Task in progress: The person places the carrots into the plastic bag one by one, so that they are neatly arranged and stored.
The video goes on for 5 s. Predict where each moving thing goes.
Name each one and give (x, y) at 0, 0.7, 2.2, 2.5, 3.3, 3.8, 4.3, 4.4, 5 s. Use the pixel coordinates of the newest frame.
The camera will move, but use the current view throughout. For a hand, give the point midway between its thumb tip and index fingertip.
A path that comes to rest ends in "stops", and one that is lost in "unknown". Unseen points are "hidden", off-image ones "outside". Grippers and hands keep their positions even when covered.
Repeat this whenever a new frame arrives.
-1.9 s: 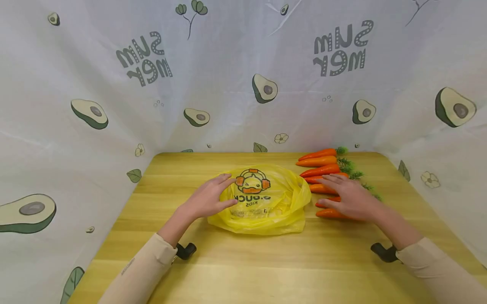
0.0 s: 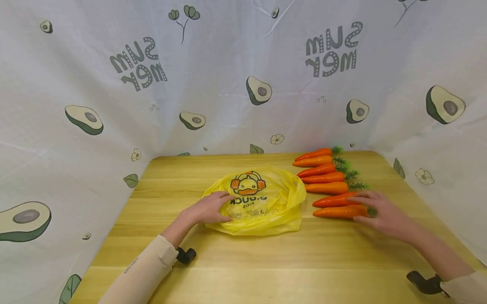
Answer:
orange carrot: (342, 212) (342, 212) (338, 211) (338, 211) (335, 205) (333, 193) (316, 185) (311, 183) (288, 179)
right hand: (361, 211) (363, 214) (362, 211) (362, 212) (357, 207) (356, 195) (337, 185) (333, 184) (308, 178)

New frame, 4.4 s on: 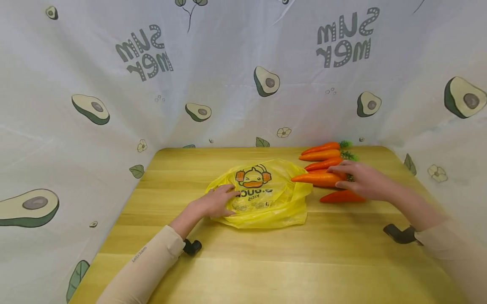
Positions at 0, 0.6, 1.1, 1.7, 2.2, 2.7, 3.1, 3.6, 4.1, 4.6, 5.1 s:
orange carrot: (320, 178) (296, 173) (282, 171) (266, 174) (260, 175) stops
right hand: (341, 179) (316, 173) (302, 171) (285, 174) (277, 174) (278, 171) (278, 169) (278, 171) (277, 172) (277, 172) (281, 171)

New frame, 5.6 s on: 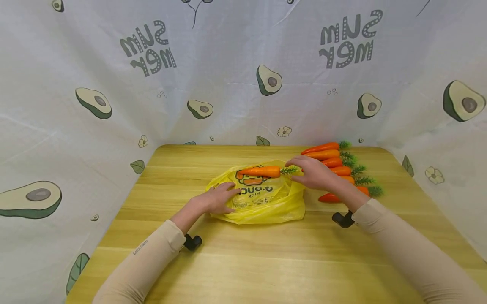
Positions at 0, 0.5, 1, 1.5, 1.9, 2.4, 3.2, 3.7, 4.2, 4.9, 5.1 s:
red-orange carrot: (339, 197) (339, 197) (339, 197) (339, 197) (339, 197) (346, 196) (346, 199) (346, 198) (347, 195) (338, 185) (332, 182)
right hand: (299, 173) (320, 180) (338, 186) (350, 192) (357, 195) (361, 196) (362, 197) (363, 197) (363, 195) (350, 185) (344, 181)

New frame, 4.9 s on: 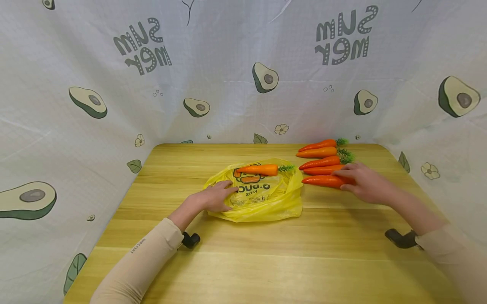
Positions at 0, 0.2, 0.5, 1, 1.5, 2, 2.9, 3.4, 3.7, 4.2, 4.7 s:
red-orange carrot: (328, 181) (322, 178) (313, 173) (295, 169) (278, 168) (266, 170) (258, 178) stops
right hand: (347, 182) (341, 178) (332, 175) (313, 170) (296, 169) (283, 171) (272, 179) (273, 179) (274, 179) (274, 179) (280, 173)

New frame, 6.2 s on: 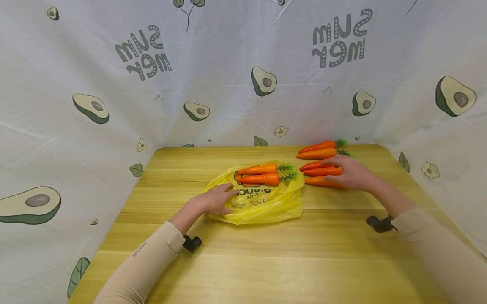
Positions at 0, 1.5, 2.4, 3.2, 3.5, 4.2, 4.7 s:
orange carrot: (328, 182) (329, 181) (329, 183) (328, 178) (328, 174) (316, 167) (302, 165)
right hand: (330, 173) (348, 183) (349, 185) (350, 180) (349, 176) (336, 169) (321, 167)

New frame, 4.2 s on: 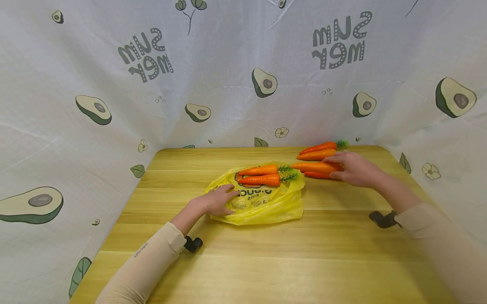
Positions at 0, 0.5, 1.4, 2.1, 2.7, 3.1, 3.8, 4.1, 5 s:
orange carrot: (317, 167) (302, 166) (275, 173) (263, 184) (261, 187) stops
right hand: (336, 169) (321, 167) (296, 174) (281, 184) (279, 188) (280, 190) (281, 190) (282, 189) (309, 169)

